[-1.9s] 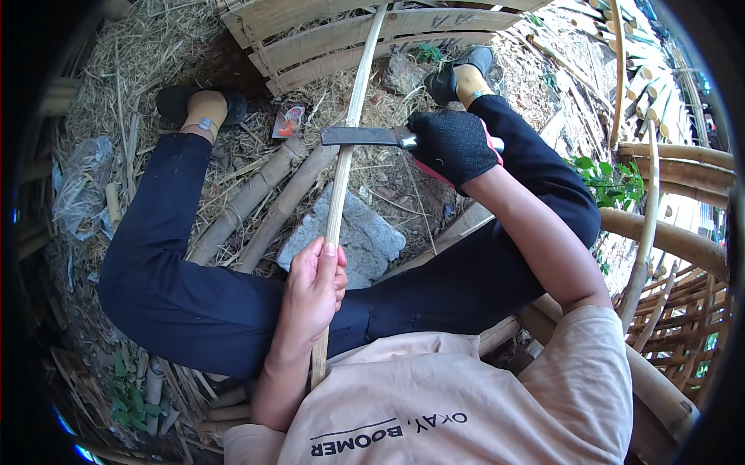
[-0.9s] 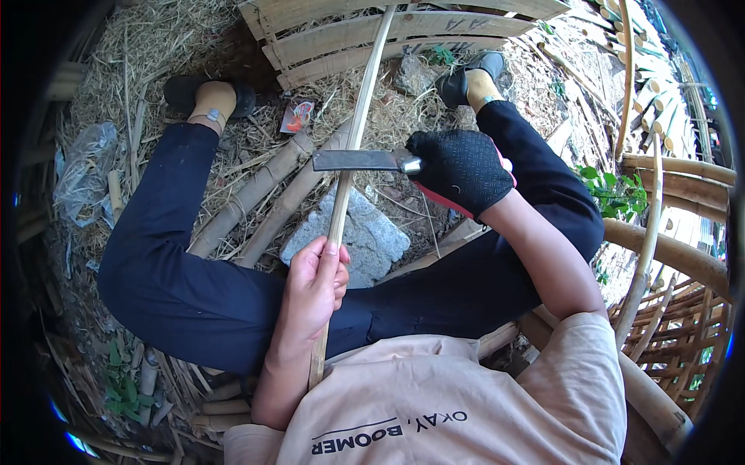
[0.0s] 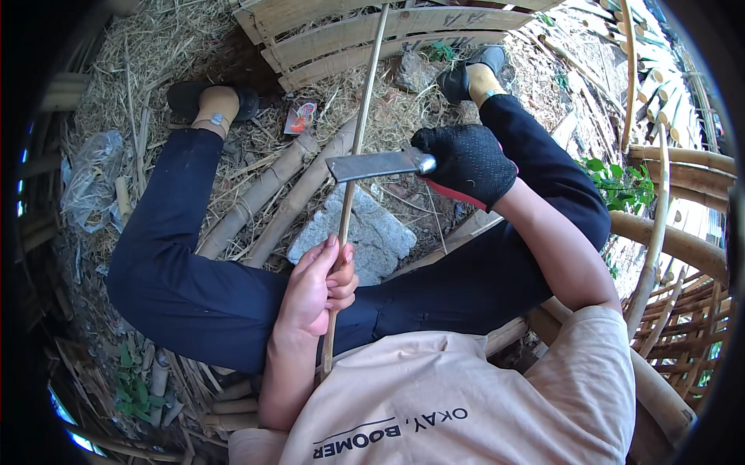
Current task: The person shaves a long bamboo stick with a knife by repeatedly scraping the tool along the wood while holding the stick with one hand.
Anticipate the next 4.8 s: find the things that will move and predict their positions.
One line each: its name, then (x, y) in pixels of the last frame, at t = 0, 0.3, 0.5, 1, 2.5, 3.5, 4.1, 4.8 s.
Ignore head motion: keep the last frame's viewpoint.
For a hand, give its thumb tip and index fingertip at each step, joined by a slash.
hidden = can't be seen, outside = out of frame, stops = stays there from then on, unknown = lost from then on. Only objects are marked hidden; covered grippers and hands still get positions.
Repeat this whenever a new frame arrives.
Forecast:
long bamboo strip: (349, 195) (350, 206) (352, 199) (357, 181) (356, 185) (361, 203) (363, 186) (359, 188)
metal knife: (405, 163) (392, 177) (404, 140) (445, 88) (416, 128) (398, 176) (455, 96) (420, 129)
right hand: (422, 164)/(424, 155) (419, 171)/(416, 165) (429, 144)/(426, 140) (451, 105)/(458, 101) (439, 129)/(441, 128) (422, 171)/(425, 164) (461, 121)/(473, 119) (434, 139)/(438, 135)

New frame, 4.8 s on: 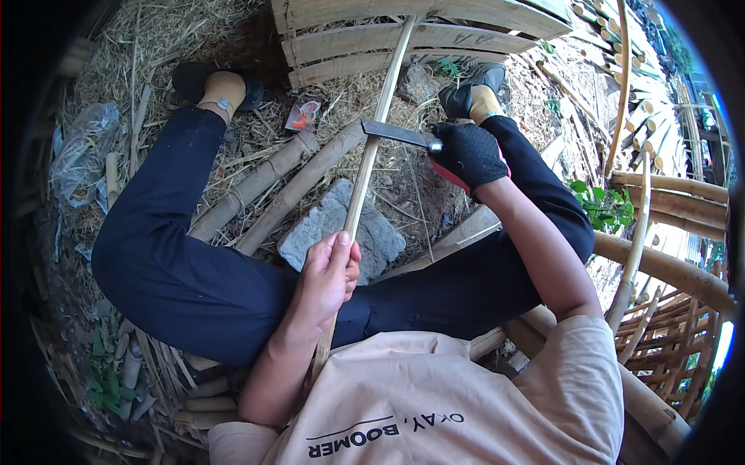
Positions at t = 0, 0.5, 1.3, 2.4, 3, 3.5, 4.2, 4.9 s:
long bamboo strip: (361, 188) (364, 193) (358, 187) (358, 197) (366, 183) (366, 180) (371, 177) (374, 179)
metal knife: (419, 139) (464, 94) (437, 121) (391, 175) (472, 103) (402, 158) (417, 135) (468, 97)
left hand: (345, 231)/(354, 258) (326, 223)/(361, 244) (331, 220)/(361, 230) (349, 233)/(365, 240) (348, 237)/(364, 247) (343, 243)/(356, 250) (348, 241)/(359, 251) (346, 248)/(358, 262)
right hand: (432, 150)/(436, 146) (458, 117)/(469, 116) (435, 144)/(449, 139) (415, 177)/(414, 171) (470, 119)/(479, 120) (417, 165)/(420, 158) (427, 147)/(433, 142) (471, 113)/(476, 116)

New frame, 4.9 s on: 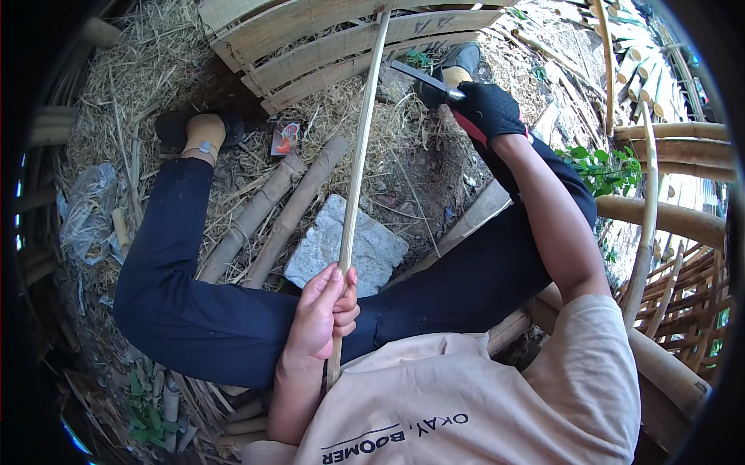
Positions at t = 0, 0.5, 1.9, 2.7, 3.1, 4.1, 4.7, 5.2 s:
long bamboo strip: (354, 193) (349, 187) (336, 194) (341, 199) (329, 190) (329, 209) (337, 192) (336, 184)
metal knife: (440, 85) (372, 202) (385, 156) (434, 93) (362, 202) (363, 187) (415, 98) (371, 193)
left hand: (339, 266)/(353, 277) (338, 258)/(352, 266) (334, 256)/(349, 264) (335, 263)/(347, 272) (329, 260)/(327, 249) stops
right hand: (446, 101)/(454, 103) (394, 202)/(393, 193) (396, 162)/(406, 152) (434, 110)/(445, 107) (387, 201)/(388, 190) (392, 190)/(388, 183) (430, 113)/(437, 109) (391, 196)/(393, 181)

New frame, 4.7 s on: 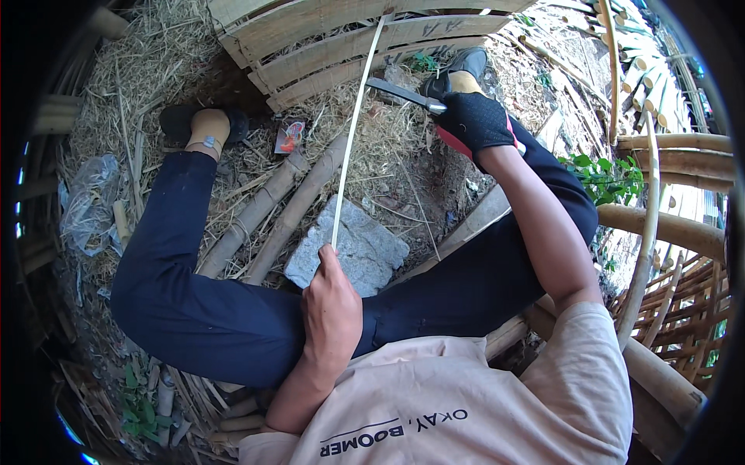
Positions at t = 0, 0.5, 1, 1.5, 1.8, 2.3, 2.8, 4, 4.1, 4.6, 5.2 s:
long bamboo strip: (341, 192) (340, 184) (334, 200) (345, 195) (338, 206) (342, 192) (342, 192) (345, 194) (340, 195) (342, 179) (339, 195)
metal knife: (421, 100) (375, 193) (374, 173) (399, 140) (372, 185) (399, 127) (414, 97) (403, 122) (378, 163) (366, 187) (416, 99)
right hand: (436, 115)/(444, 112) (395, 197)/(397, 182) (402, 175)/(400, 164) (408, 149)/(417, 142) (396, 189)/(398, 177) (423, 133)/(421, 132) (431, 112)/(436, 109) (415, 136)/(420, 129) (396, 171)/(402, 159) (397, 185)/(393, 176) (431, 118)/(436, 108)

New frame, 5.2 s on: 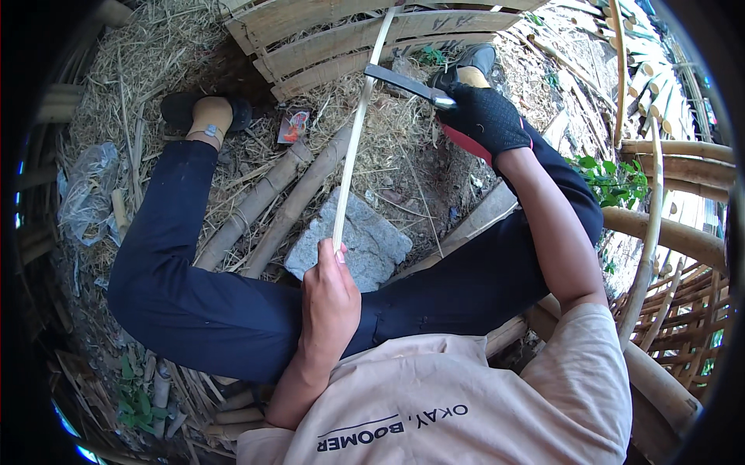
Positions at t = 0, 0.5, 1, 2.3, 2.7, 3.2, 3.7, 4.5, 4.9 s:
metal knife: (427, 92) (396, 166) (386, 149) (391, 148) (457, 81) (380, 182) (375, 171) (415, 109) (389, 140)
right hand: (441, 112)/(447, 102) (408, 173)/(422, 157) (420, 147)/(418, 141) (421, 145)/(417, 138) (464, 98)/(471, 94) (403, 181)/(408, 168) (411, 165)/(409, 157) (441, 113)/(443, 113) (410, 148)/(414, 140)

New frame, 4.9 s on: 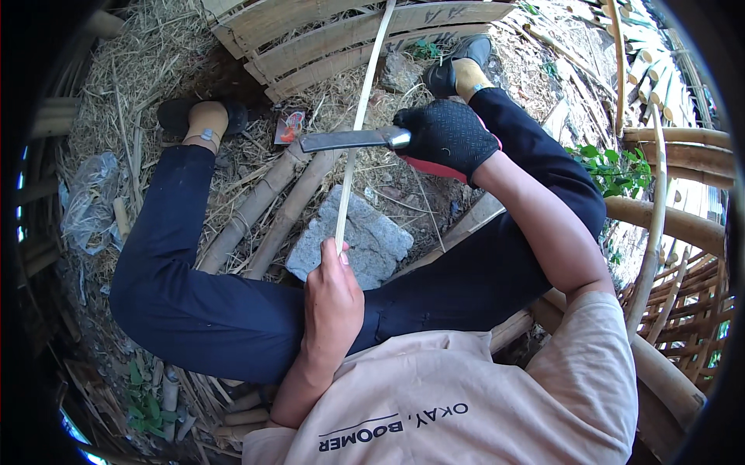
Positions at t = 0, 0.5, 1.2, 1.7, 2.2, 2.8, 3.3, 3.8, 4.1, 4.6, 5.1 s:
metal knife: (382, 137) (376, 143) (414, 96) (379, 156) (398, 101) (389, 102) (437, 47) (396, 86) (376, 151) (374, 158) (378, 159)
right hand: (403, 144)/(407, 136) (412, 140)/(408, 139) (437, 102)/(440, 100) (409, 152)/(412, 143) (430, 112)/(429, 107) (440, 112)/(434, 100) (458, 88)/(467, 74) (431, 111)/(436, 90) (424, 160)/(431, 144) (416, 166)/(422, 144) (420, 162)/(427, 156)

